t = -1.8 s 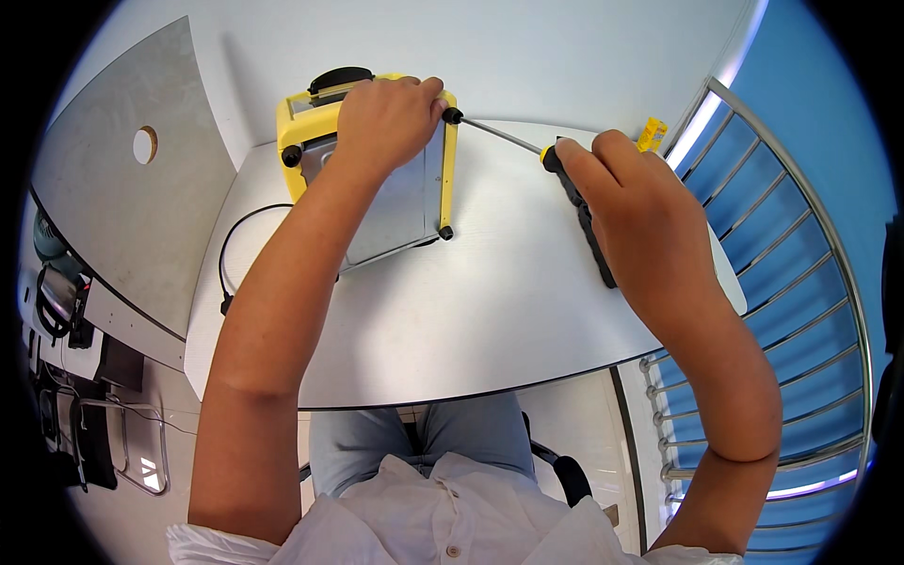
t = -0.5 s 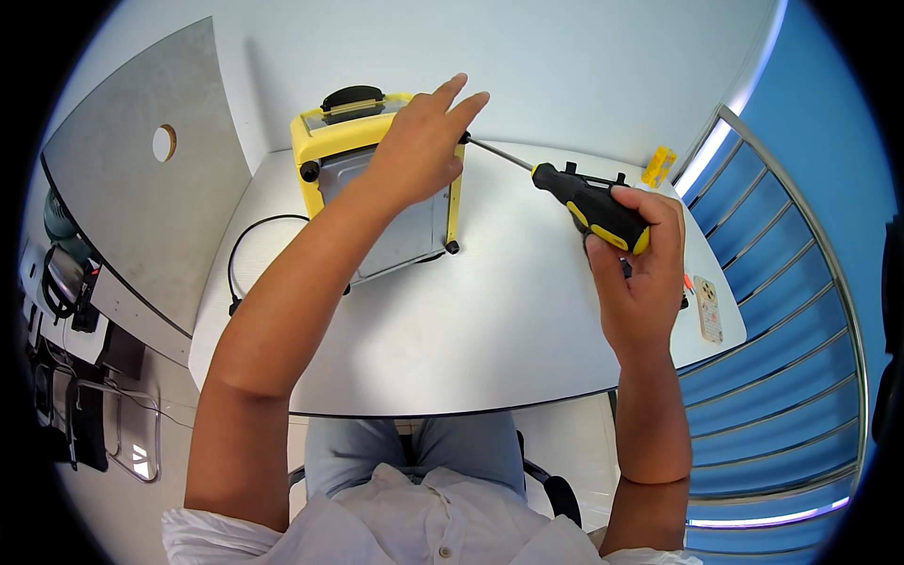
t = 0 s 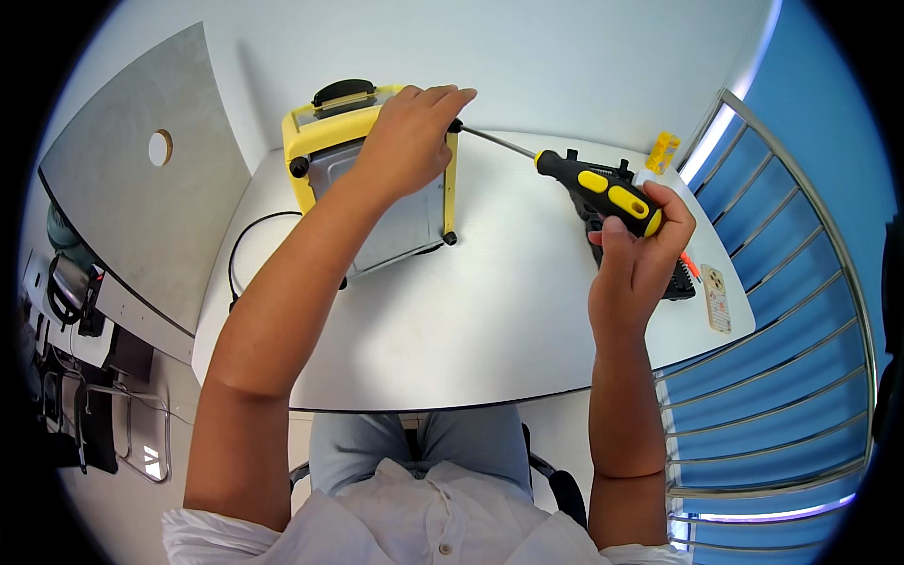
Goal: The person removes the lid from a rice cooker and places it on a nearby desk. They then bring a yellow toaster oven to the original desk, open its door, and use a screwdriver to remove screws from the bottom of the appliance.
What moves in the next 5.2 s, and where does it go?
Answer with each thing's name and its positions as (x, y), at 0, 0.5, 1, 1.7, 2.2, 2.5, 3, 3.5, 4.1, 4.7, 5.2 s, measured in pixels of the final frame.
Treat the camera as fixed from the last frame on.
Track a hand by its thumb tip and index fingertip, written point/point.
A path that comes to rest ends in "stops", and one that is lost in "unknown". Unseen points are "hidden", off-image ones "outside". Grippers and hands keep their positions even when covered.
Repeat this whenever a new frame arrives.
black and yellow screwdriver: (565, 171) (565, 179) (568, 177) (564, 183) (560, 182) (554, 187) (549, 193) (548, 198) (550, 199) (537, 211) (524, 227)
left hand: (429, 139)/(470, 92) (432, 135)/(467, 98) (439, 129)/(466, 100) (432, 133)/(467, 106) (440, 131)/(468, 108) (440, 131)/(468, 108) (435, 133)/(468, 105) (435, 129)/(458, 108) (442, 133)/(453, 113) (442, 132)/(454, 114) (447, 138)/(456, 125)
right hand: (608, 217)/(640, 179) (613, 219)/(646, 183) (616, 223)/(650, 178) (610, 216)/(668, 179) (618, 221)/(633, 194) (603, 231)/(616, 194) (582, 227)/(613, 186) (575, 235)/(602, 193) (578, 241)/(594, 206) (568, 252)/(575, 223) (551, 271)/(556, 249)

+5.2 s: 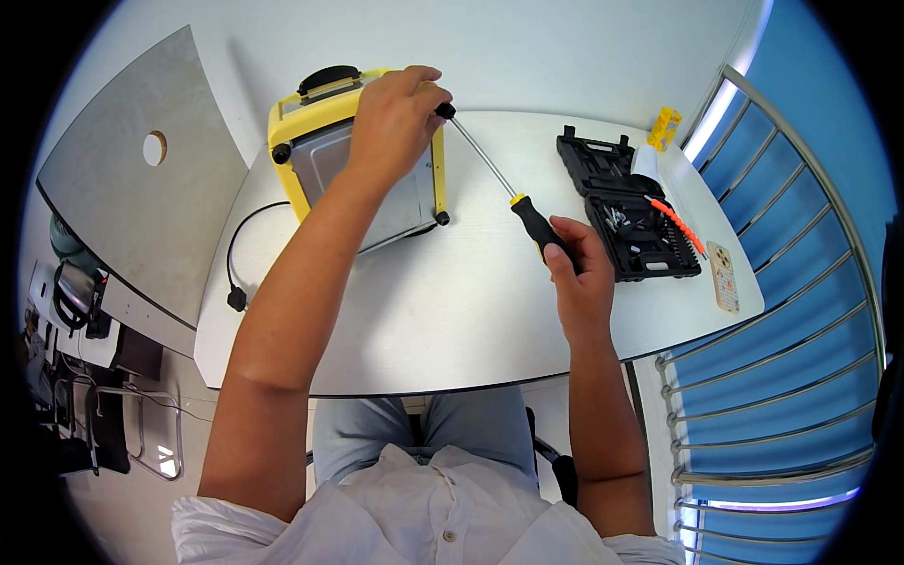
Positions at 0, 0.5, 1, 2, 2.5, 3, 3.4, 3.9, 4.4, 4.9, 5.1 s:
black and yellow screwdriver: (517, 202) (527, 233) (589, 282) (596, 304) (609, 309) (595, 319) (593, 323) (630, 285) (607, 271) stops
black rubber foot: (445, 110) (461, 140) (535, 214) (533, 243) (534, 244) (525, 248) (521, 245) (538, 213) (549, 195) (551, 203) (550, 206)
left hand: (435, 117)/(443, 103) (446, 145)/(463, 128) (527, 220)/(533, 210) (527, 255)/(531, 241) (537, 256)/(547, 246) (521, 253)/(535, 243) (514, 249)/(526, 245) (535, 215)/(533, 209) (546, 200)/(551, 195) (544, 206)/(555, 203) (543, 208)/(553, 206)
right hand: (546, 246)/(552, 224) (561, 280)/(563, 254) (622, 321)/(625, 301) (632, 335)/(636, 312) (646, 346)/(654, 319) (625, 361)/(638, 336) (622, 370)/(636, 344) (650, 332)/(662, 311) (629, 319)/(641, 301) stops

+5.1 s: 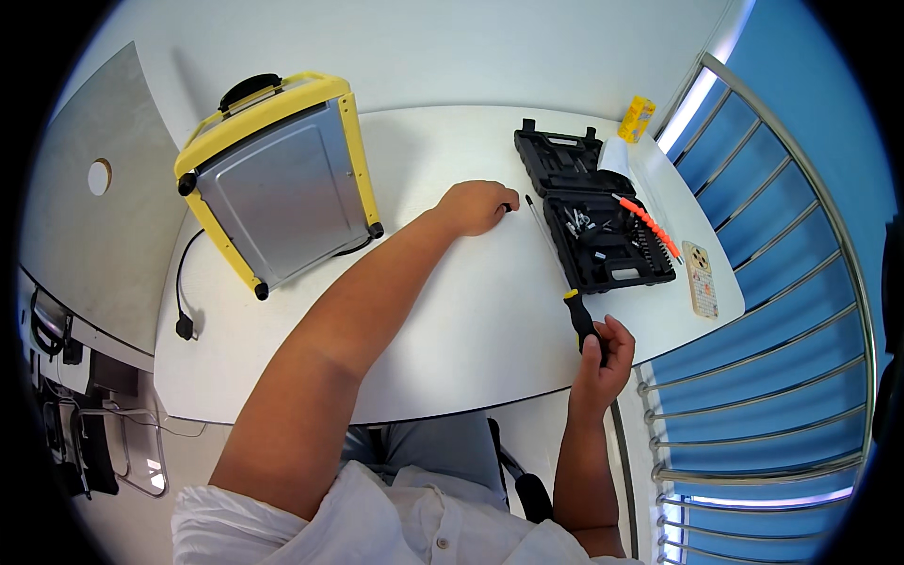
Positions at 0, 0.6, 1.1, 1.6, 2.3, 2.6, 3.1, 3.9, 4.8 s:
black and yellow screwdriver: (566, 282) (564, 284) (584, 293) (537, 261) (512, 255) (522, 260) (497, 270) (564, 238) (563, 239)
black rubber foot: (506, 208) (491, 203) hidden hidden hidden hidden (408, 326) (526, 206) (522, 208)
left hand: (498, 211)/(510, 208) (481, 205)/(499, 198) (494, 205)/(495, 203) (444, 298)/(456, 301) (417, 321)/(427, 331) (429, 276)/(432, 284) (415, 354)/(416, 315) (525, 202)/(522, 203) (512, 211)/(520, 204)
right hand: (589, 338)/(606, 318) (589, 336)/(605, 316) (603, 334)/(622, 315) (571, 299)/(586, 280) (532, 280)/(552, 257) (553, 285)/(563, 262) (527, 303)/(533, 279) (581, 281)/(592, 265) (582, 283)/(593, 267)

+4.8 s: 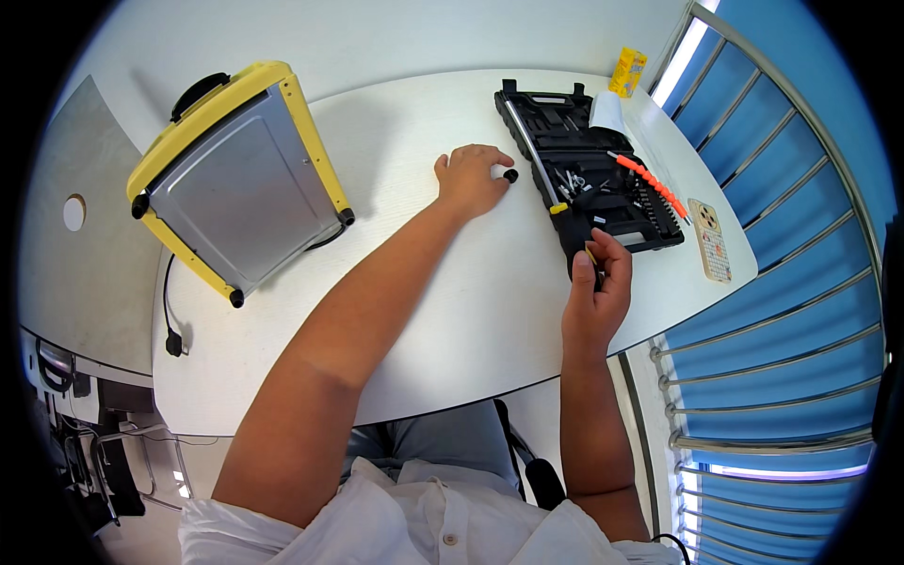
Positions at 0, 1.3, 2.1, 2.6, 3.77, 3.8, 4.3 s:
black and yellow screwdriver: (555, 205) (555, 207) (578, 196) (441, 257) (208, 284) stops
left hand: (499, 179)/(508, 171) (508, 184)/(510, 173) (497, 285)/(503, 238) (172, 226)/(123, 162) (203, 174)/(174, 140) stops
right hand: (580, 253)/(592, 234) (581, 254)/(592, 234) (596, 249)/(610, 231) (491, 331)/(486, 275) (296, 389)/(205, 332) (294, 389)/(202, 333) (294, 392)/(201, 343)

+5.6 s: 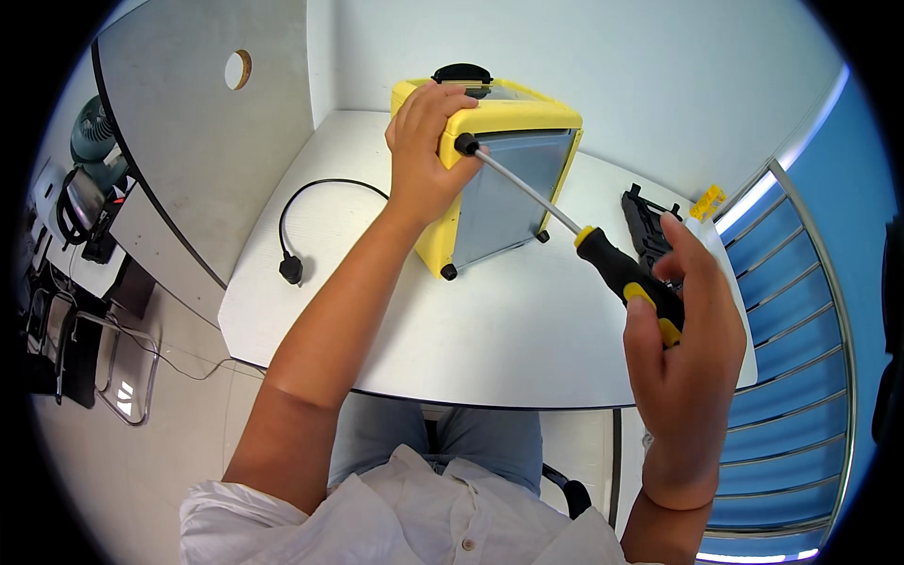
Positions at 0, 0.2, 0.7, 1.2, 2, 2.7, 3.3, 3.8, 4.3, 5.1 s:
yellow toaster oven: (487, 172) (485, 174) (482, 176) (482, 174) (482, 158) stops
black and yellow screwdriver: (585, 237) (587, 243) (597, 248) (591, 252) (598, 169) (597, 179) (588, 191) (588, 185) (593, 181) (586, 188)
left hand: (482, 149)/(469, 104) (486, 155)/(474, 108) (475, 152)/(463, 104) (475, 152)/(461, 104) (463, 139)/(456, 92) (463, 131)/(455, 87) stops
right hand: (641, 299)/(658, 224) (632, 315)/(650, 250) (648, 333)/(678, 286) (628, 366)/(693, 319) (718, 255)/(712, 174) (690, 279)/(687, 187) (636, 258)/(676, 192) (642, 241)/(687, 182) (673, 219)/(698, 173) (648, 262)/(661, 192)

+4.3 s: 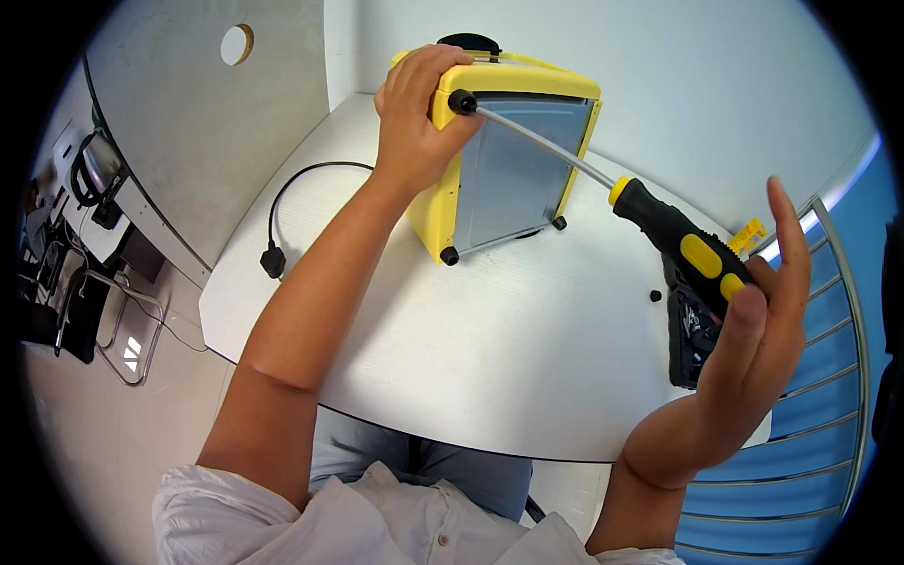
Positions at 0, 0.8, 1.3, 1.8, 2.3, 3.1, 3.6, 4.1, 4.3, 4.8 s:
black and yellow screwdriver: (627, 198) (616, 206) (616, 205) (598, 238) (621, 337) (660, 432) (666, 426) (662, 421) stops
black rubber foot: (462, 103) (462, 103) (462, 103) (473, 114) (551, 209) (611, 372) (618, 361) (619, 351) stops
left hand: (473, 120)/(468, 63) (476, 115)/(467, 61) (480, 126)/(473, 75) (481, 136)/(488, 106) (529, 225)/(554, 205) (600, 387)/(610, 372) (608, 357)/(624, 361) (607, 351)/(618, 348) (604, 350)/(616, 346) (612, 344)/(614, 341)
right hand: (733, 270)/(763, 205) (684, 319)/(723, 228) (664, 303)/(718, 228) (631, 329)/(679, 287) (638, 406)/(662, 374) (690, 469)/(707, 442) (689, 469)/(713, 443) (685, 466)/(706, 439) stops

